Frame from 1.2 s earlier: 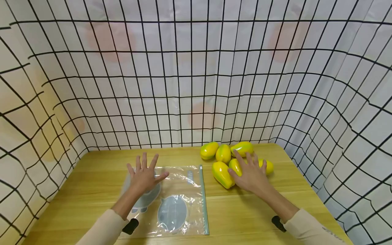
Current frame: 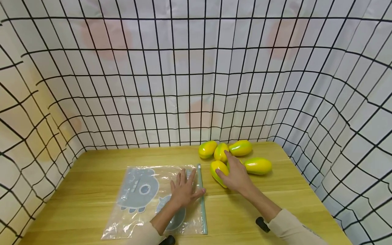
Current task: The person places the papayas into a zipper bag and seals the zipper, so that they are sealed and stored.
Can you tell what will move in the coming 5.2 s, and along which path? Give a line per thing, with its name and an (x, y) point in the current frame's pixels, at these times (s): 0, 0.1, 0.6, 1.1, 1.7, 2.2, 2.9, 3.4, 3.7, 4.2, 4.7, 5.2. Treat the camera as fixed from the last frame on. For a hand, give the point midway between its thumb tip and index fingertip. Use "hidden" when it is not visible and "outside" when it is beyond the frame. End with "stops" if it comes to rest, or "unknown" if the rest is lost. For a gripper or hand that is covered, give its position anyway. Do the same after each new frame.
left hand: (203, 178) (203, 179) (205, 180) (205, 182) (203, 182) (203, 182) (200, 181) (197, 181) (197, 180) (198, 182) (198, 182) (194, 178)
right hand: (224, 160) (224, 160) (220, 163) (219, 166) (219, 167) (218, 167) (218, 167) (219, 167) (218, 167) (219, 163) (221, 163) (219, 160)

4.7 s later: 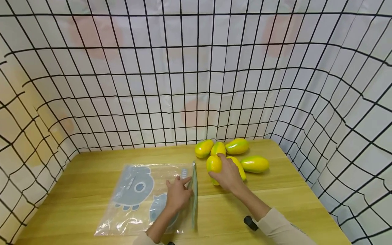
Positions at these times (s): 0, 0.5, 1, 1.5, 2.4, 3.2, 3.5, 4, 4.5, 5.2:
yellow-green papaya: (215, 169) (213, 168) (209, 167) (205, 167) (200, 172) (199, 174) (197, 175) (196, 176) (194, 176) (189, 179)
left hand: (194, 182) (190, 178) (189, 178) (189, 179) (187, 178) (187, 176) (186, 175) (186, 175) (185, 174) (184, 172)
right hand: (217, 162) (215, 159) (214, 157) (211, 159) (207, 164) (206, 167) (205, 168) (206, 166) (204, 168) (200, 171)

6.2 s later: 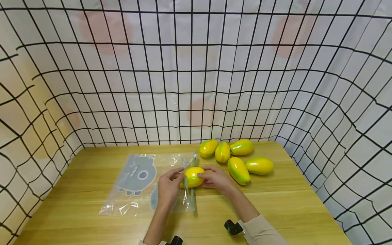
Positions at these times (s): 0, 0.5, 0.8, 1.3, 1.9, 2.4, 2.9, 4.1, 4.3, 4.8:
yellow-green papaya: (192, 178) (190, 180) (188, 185) (185, 189) (181, 189) (181, 190) (185, 190) stops
right hand: (202, 171) (199, 174) (196, 177) (193, 181) (190, 181) (191, 181) (202, 173) (238, 156) (239, 159) (236, 162)

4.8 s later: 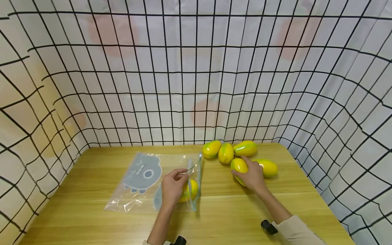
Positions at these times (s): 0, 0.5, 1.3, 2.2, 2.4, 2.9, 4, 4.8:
yellow-green papaya: (240, 171) (239, 171) (235, 170) (225, 174) (223, 174) (215, 174) (208, 179) (204, 181)
right hand: (240, 163) (239, 165) (236, 162) (226, 166) (223, 165) (216, 163) (211, 169) (209, 171)

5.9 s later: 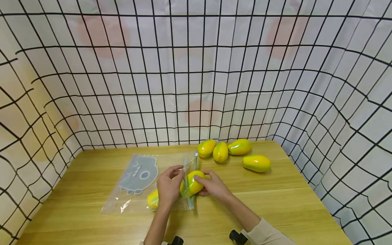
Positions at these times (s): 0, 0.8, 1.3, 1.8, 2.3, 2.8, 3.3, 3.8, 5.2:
yellow-green papaya: (192, 184) (188, 190) (184, 192) (182, 193) (179, 192) (178, 193) hidden hidden (179, 194)
right hand: (200, 174) (195, 180) (195, 183) (192, 184) (190, 185) (189, 186) (192, 183) (208, 175) (258, 150)

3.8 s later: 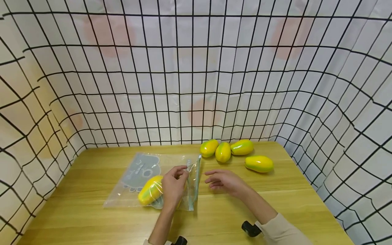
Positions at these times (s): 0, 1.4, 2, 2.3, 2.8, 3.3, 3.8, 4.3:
yellow-green papaya: (259, 164) (259, 164) (260, 163) (259, 163) (260, 164) (256, 164) (244, 165) (231, 169)
right hand: (211, 175) (261, 151) (266, 159) (265, 161) (266, 163) (261, 164) (250, 164) (237, 169)

